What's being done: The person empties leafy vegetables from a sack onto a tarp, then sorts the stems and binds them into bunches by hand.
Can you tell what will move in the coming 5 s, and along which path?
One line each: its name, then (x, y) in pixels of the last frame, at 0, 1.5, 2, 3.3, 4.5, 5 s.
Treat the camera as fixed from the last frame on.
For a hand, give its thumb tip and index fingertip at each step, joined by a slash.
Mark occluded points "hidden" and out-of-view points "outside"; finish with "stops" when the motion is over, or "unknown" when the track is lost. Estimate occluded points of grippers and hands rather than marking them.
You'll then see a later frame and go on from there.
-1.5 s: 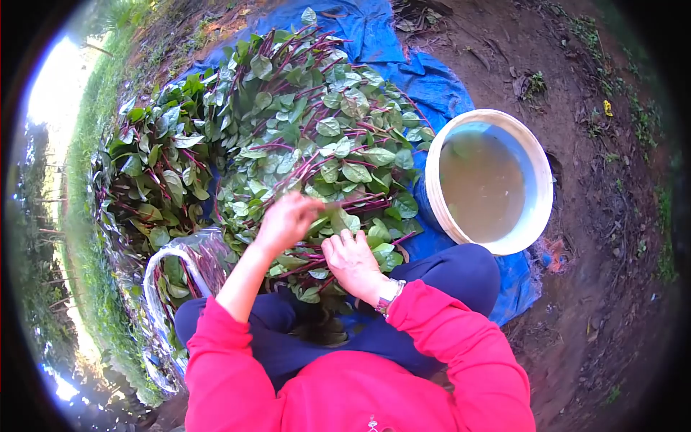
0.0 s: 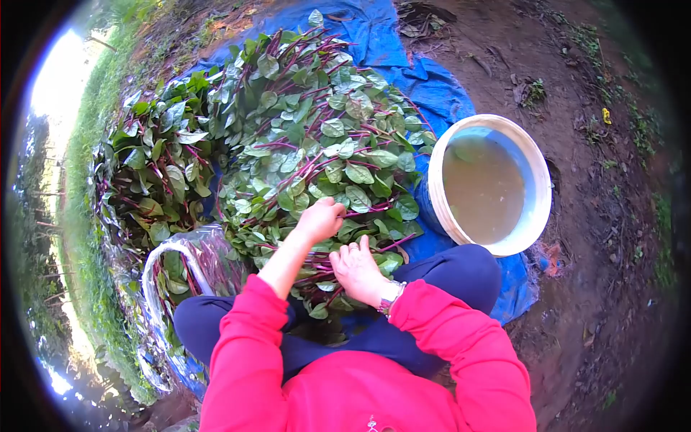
bunch of red-stemmed leafy greens: (326, 266) (319, 271) (321, 273) (326, 272) (328, 273) (310, 259)
left hand: (341, 220)/(340, 214) (316, 206)/(312, 195) (325, 250)/(329, 247) (350, 223)/(356, 215) (345, 213)/(351, 206) (282, 160)/(289, 146)
right hand: (346, 273)/(341, 257) (338, 274)/(334, 261) (338, 272)/(335, 261) (344, 273)/(339, 257) (345, 275)/(335, 254) (338, 261)/(330, 252)

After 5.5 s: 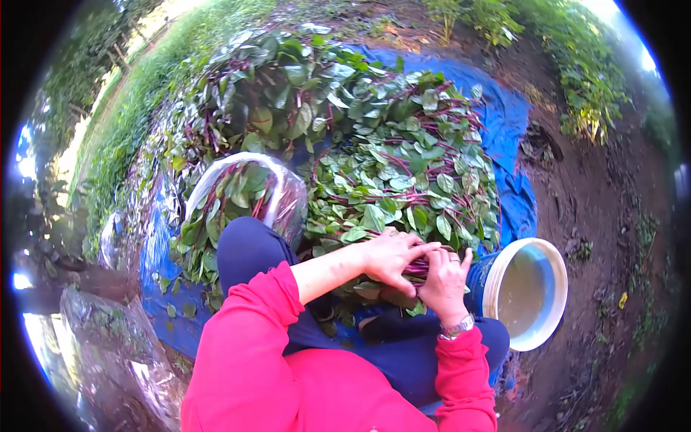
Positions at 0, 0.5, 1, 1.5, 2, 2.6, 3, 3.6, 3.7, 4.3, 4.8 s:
bunch of red-stemmed leafy greens: (389, 270) (229, 109) (143, 207) (217, 202) (234, 220) (229, 220) (231, 214) (233, 219) (235, 215) (238, 190) hidden
clear plastic bag: (254, 200) (254, 200) (282, 201) (281, 207) (267, 197) (267, 202) (263, 199) (269, 205) (263, 199) (268, 189) (282, 195)
left hand: (411, 290)/(437, 242) (284, 111)/(222, 13) (155, 182)/(129, 151) (246, 208)/(222, 172) (269, 203)/(265, 174) (274, 208)/(260, 167) (247, 237)/(242, 194) (252, 248)/(257, 204) (256, 250)/(254, 213) (253, 175)/(259, 161) (396, 228)/(399, 198)
right hand: (417, 276)/(430, 255) (307, 78)/outside (261, 172)/(285, 161) (278, 173)/(285, 171) (278, 158)/(277, 155) (276, 203)/(288, 200) (262, 231)/(267, 223) (256, 281)/(262, 276) (247, 271)/(251, 269) (331, 250)/(335, 228) (434, 266)/(436, 256)

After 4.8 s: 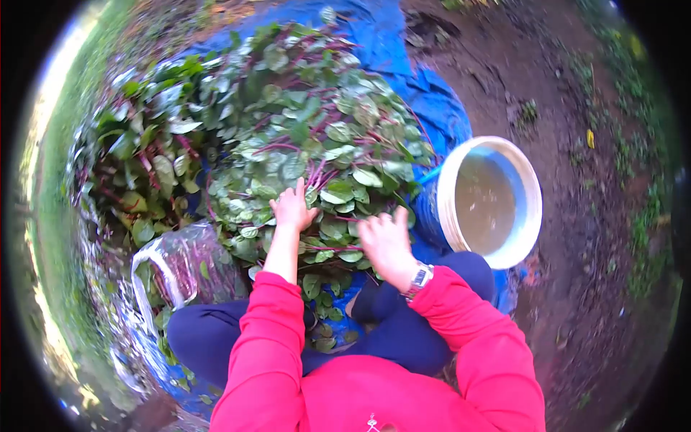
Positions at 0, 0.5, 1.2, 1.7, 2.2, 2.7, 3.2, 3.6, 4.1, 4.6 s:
bunch of red-stemmed leafy greens: hidden hidden hidden hidden hidden (343, 282) (343, 284) (335, 301) (335, 287) (340, 300)
left hand: (315, 210)/(299, 179) (294, 225)/(295, 194) (294, 226)/(296, 214) (274, 273)/(286, 250) (247, 183)/(244, 172) (354, 261)/(353, 249) (343, 277)/(344, 269) (332, 254)/(328, 244) (304, 230)/(305, 226) (368, 262)/(370, 253)
right hand: (371, 238)/(366, 226) (371, 237)/(367, 224) (376, 213)/(378, 185) (352, 227)/(353, 215) (371, 213)/(367, 194) (372, 282)/(355, 272) (359, 282)/(354, 270) (346, 302)/(347, 298) (343, 289)/(338, 277) (342, 310)/(335, 306)

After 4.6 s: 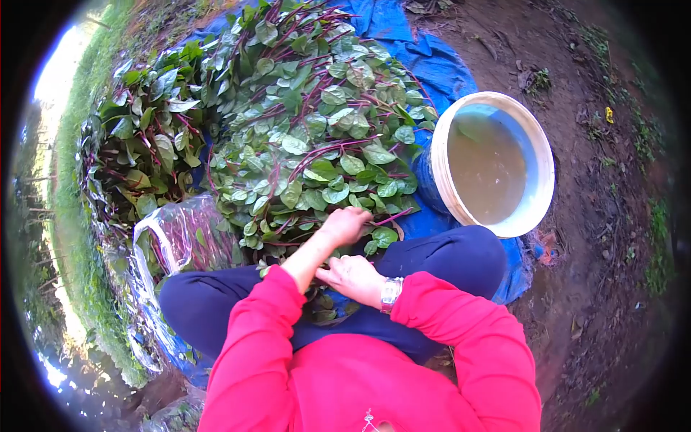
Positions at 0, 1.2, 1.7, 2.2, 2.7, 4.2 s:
bunch of red-stemmed leafy greens: (329, 266) (333, 261) (325, 233) (330, 236) (317, 230) (319, 238)
left hand: (364, 228)/(367, 218) (359, 224)/(363, 208) (312, 226)/(325, 212) (331, 166)/(330, 160) (285, 181)/(290, 167) (272, 188)/(267, 183)
right hand: (331, 277)/(324, 272) (344, 262)/(345, 260) (343, 228)/(342, 218) (341, 236)/(337, 228) (336, 220)/(337, 216) (336, 236)/(331, 231)

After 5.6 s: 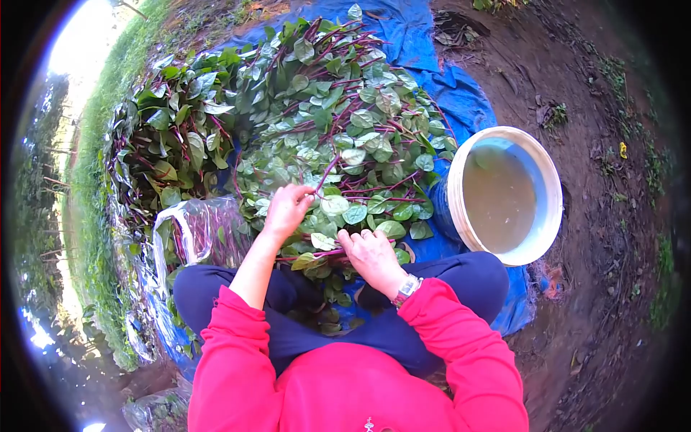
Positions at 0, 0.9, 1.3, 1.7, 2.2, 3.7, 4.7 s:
bunch of red-stemmed leafy greens: (337, 251) (334, 249) (340, 256) (343, 256) (339, 247) (343, 261) (333, 276)
left hand: (312, 199)/(310, 192) (322, 236)/(324, 225) (349, 194)/(352, 192) (327, 194)/(329, 190) (283, 202)/(297, 192) (340, 188)/(340, 182) (336, 227)/(346, 215)
right hand: (354, 248)/(349, 239) (351, 244)/(347, 235) (353, 254)/(351, 248) (356, 254)/(353, 248) (360, 241)/(355, 232) (351, 255)/(344, 245) (344, 276)/(338, 269)

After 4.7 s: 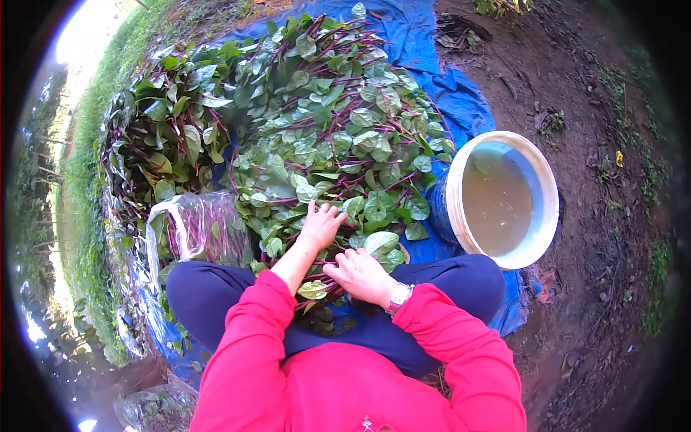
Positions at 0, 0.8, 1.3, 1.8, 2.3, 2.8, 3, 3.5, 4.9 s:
handful of loose leafy stems: hidden hidden hidden hidden (347, 212) (334, 196) (316, 154) (328, 171) hidden
left hand: (332, 226)/(343, 214) (324, 241)/(329, 234) (309, 196)/(313, 180) (319, 214)/(316, 203) (332, 256)/(341, 244) (316, 201)/(327, 184) (305, 167)/(312, 144) (316, 239)/(328, 217) (319, 170)/(316, 167)
right hand: (340, 275)/(334, 268) (344, 279)/(342, 272) (349, 267)/(346, 259) (345, 270)/(339, 258) (349, 273)/(348, 265) (345, 279)/(341, 270) (345, 279)/(341, 270) (344, 288)/(343, 280) (347, 269)/(341, 259)

